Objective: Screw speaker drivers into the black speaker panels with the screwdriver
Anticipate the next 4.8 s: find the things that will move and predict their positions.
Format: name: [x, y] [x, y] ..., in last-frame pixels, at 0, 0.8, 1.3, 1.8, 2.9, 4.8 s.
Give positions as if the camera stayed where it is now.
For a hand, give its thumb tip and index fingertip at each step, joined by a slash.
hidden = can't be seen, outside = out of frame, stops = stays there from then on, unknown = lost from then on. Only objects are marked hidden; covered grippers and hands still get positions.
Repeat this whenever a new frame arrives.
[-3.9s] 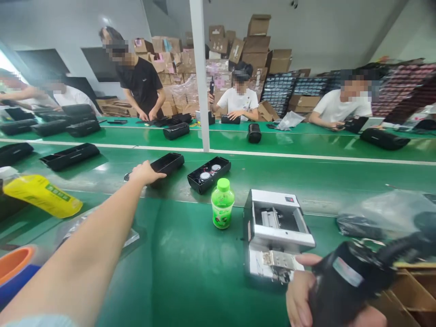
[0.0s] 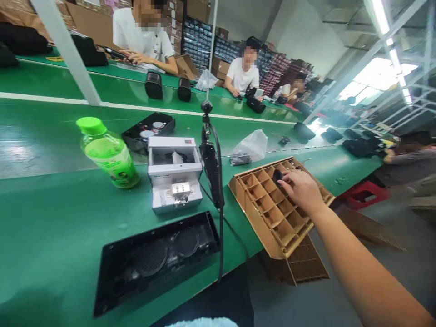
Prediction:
round silver speaker driver: [279, 178] [290, 170] [236, 251] [189, 247] [189, 245] [180, 247]
black electric screwdriver: [212, 169] [212, 169] [212, 169] [212, 169] [212, 169] [234, 166]
right hand: [279, 183]/[281, 174] [284, 172]/[290, 159] [249, 265]/[234, 238] [195, 253]/[186, 239] [186, 260]/[193, 244] [234, 170]/[230, 163]

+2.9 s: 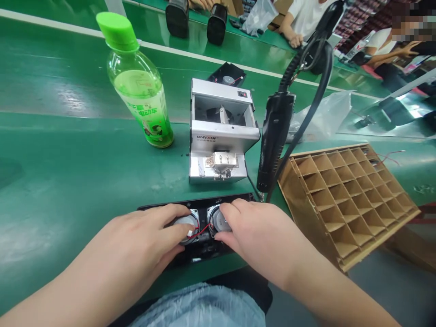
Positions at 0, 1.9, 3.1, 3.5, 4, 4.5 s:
round silver speaker driver: [185, 226] hidden hidden hidden hidden [164, 224]
round silver speaker driver: [220, 221] [210, 220] stops
black electric screwdriver: [275, 141] [328, 136] outside hidden hidden hidden
left hand: [179, 231]/[192, 231] [198, 232]/[202, 217] [198, 229]/[209, 213] [195, 227]/[208, 216] [203, 236]/[210, 220] [217, 257]/[210, 234]
right hand: [217, 236]/[226, 222] [323, 142]/[297, 133] outside/[346, 145] unknown

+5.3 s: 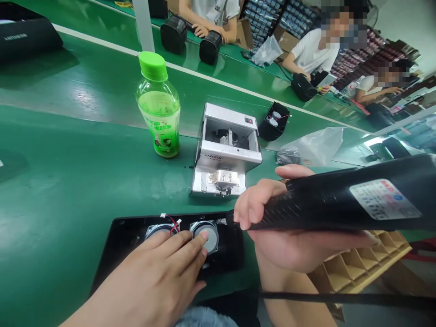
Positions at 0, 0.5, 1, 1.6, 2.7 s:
black electric screwdriver: [347, 200] [330, 193] [312, 194] [303, 201] [388, 140]
left hand: [208, 272]/[209, 250] [207, 273]/[210, 252] [210, 270]/[208, 248] [211, 264]/[208, 249] [198, 249]/[205, 224]
right hand: [419, 246]/[289, 172] [402, 230]/[281, 171] [345, 239]/[242, 184] [339, 245]/[256, 182] unknown

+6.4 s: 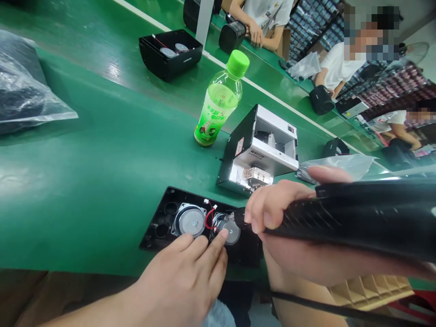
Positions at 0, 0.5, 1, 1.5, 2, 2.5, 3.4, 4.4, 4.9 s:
black electric screwdriver: hidden hidden [304, 208] [303, 209] [333, 214] outside outside hidden hidden
left hand: [210, 265]/[224, 251] [213, 266]/[224, 250] [211, 269]/[224, 250] [212, 266]/[224, 248] [211, 262]/[223, 245] [203, 270]/[220, 257] [186, 228]/[198, 210] [188, 227]/[200, 215] [187, 228]/[199, 217]

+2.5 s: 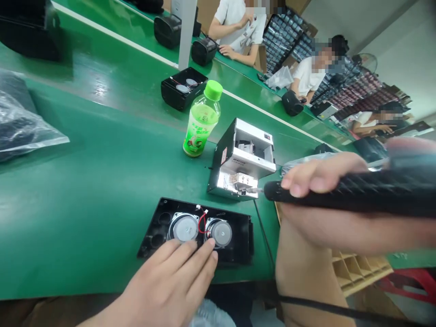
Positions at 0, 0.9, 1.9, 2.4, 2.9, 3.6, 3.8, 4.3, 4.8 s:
black electric screwdriver: [364, 193] [329, 281] hidden hidden [249, 310] outside [329, 295] [354, 223] [365, 217]
left hand: [200, 275]/[215, 261] [182, 237]/[192, 219] [183, 236]/[194, 224] [183, 237]/[194, 225] [183, 239]/[194, 226] [175, 244]/[192, 225] [175, 239]/[191, 222] [175, 232]/[189, 220] [178, 227]/[194, 219]

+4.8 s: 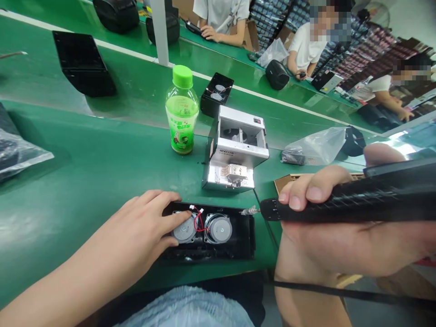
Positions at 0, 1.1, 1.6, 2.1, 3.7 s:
black electric screwdriver: [361, 200] [348, 119] [350, 153] [304, 281] [243, 306]
left hand: [172, 227]/[190, 218] [169, 232]/[190, 219] [170, 232]/[190, 217] [180, 237]/[191, 219] [180, 239]/[187, 224]

